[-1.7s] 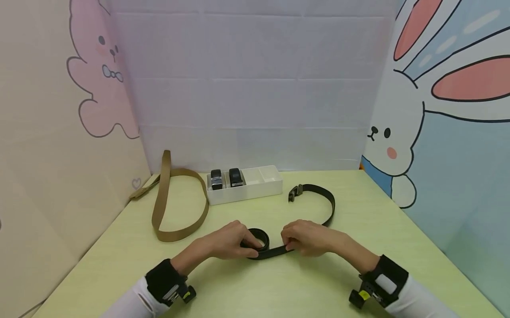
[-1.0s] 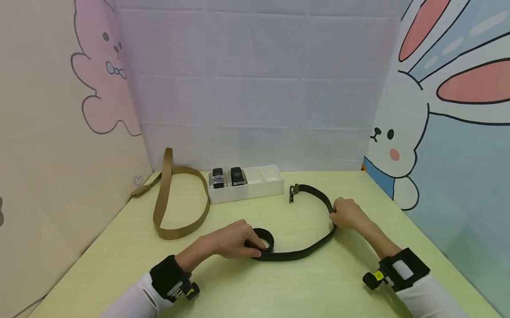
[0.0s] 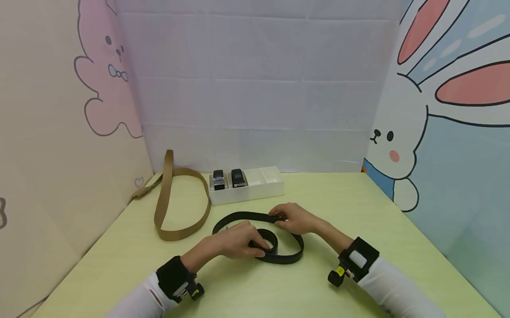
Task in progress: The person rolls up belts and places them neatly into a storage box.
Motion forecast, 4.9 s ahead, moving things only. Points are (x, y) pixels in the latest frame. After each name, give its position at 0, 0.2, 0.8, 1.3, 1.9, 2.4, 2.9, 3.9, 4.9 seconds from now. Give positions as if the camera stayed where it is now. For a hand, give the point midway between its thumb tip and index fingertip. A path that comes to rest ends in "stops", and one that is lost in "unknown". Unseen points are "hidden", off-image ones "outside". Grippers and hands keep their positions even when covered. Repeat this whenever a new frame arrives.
black belt: (274, 245) (275, 244) (269, 242) (267, 239) (271, 232) (269, 229) (265, 228) (266, 228) (266, 234)
left hand: (266, 255) (267, 253) (267, 246) (242, 232) (238, 239) (250, 255) (289, 271) (243, 248) (258, 214)
right hand: (272, 219) (273, 220) (271, 247) (277, 237) (281, 231) (279, 228) (274, 228) (276, 229) (276, 233)

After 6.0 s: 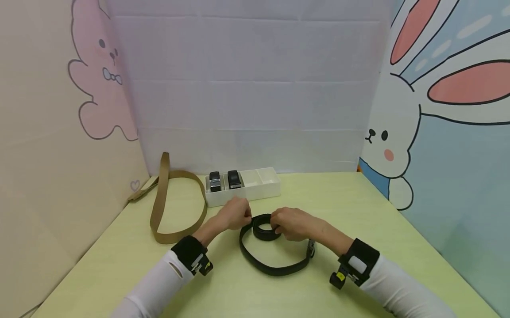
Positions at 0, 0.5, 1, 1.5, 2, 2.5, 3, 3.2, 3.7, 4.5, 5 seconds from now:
black belt: (265, 235) (264, 236) (264, 237) (266, 237) (266, 238) (264, 245) (265, 244) (264, 244) (267, 249) stops
left hand: (247, 222) (252, 225) (253, 226) (253, 226) (253, 226) (254, 229) (253, 229) (253, 229) (256, 233) stops
right hand: (276, 232) (274, 232) (273, 236) (285, 233) (314, 250) (294, 224) (291, 228) (297, 238) (299, 224) (292, 237) (292, 230)

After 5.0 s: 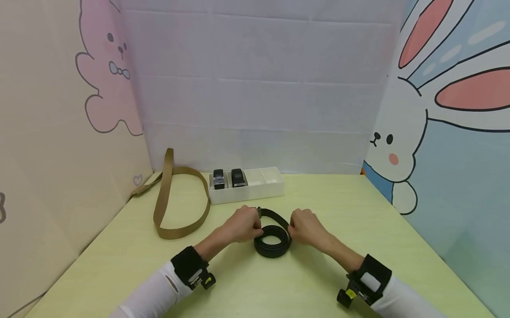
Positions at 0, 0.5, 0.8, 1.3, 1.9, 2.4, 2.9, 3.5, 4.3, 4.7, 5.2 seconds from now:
black belt: (272, 249) (274, 249) (274, 249) (273, 249) (271, 245) (272, 246) (274, 249) (274, 251) (275, 211) stops
left hand: (260, 235) (262, 233) (262, 233) (249, 216) (252, 231) (257, 231) (258, 231) (260, 228) (269, 203) (271, 210) (270, 210)
right hand: (295, 230) (280, 226) (278, 231) (279, 231) (284, 230) (285, 229) (273, 227) (272, 227) (283, 197) stops

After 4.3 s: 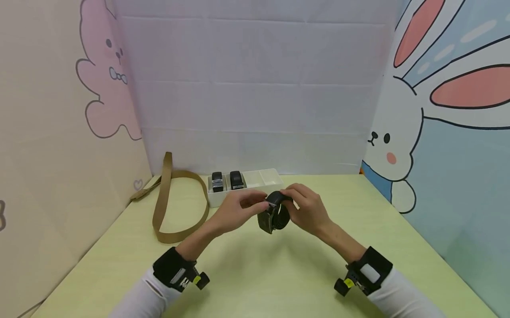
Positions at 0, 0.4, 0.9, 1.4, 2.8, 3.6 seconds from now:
black belt: (273, 212) (273, 213) (271, 212) (265, 192) (254, 170) (255, 179)
left hand: (267, 204) (269, 211) (268, 211) (263, 193) (254, 170) (253, 185)
right hand: (281, 197) (281, 196) (278, 196) (269, 191) (258, 175) (259, 183)

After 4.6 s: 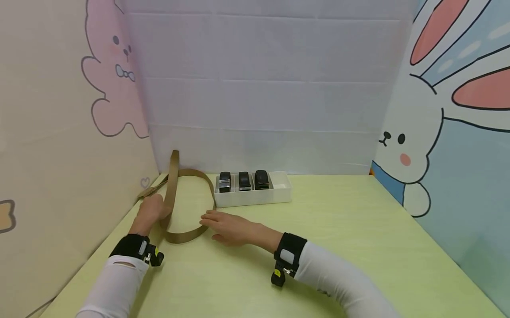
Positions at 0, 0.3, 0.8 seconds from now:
tan canvas belt: (186, 236) (192, 239) (230, 249)
left hand: (162, 208) (164, 211) (175, 206)
right hand: (206, 230) (210, 235) (261, 249)

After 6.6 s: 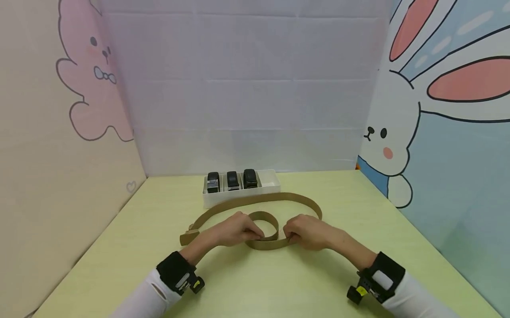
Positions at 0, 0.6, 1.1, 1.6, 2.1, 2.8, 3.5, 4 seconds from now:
tan canvas belt: (275, 244) (282, 237) (282, 238) (282, 239) (286, 241) (287, 255) (287, 197) (287, 195)
left hand: (261, 240) (256, 243) (254, 246) (254, 253) (253, 252) (249, 244) stops
right hand: (291, 242) (314, 222) (315, 222) (316, 222) (325, 205) (303, 213) (259, 243) (262, 242)

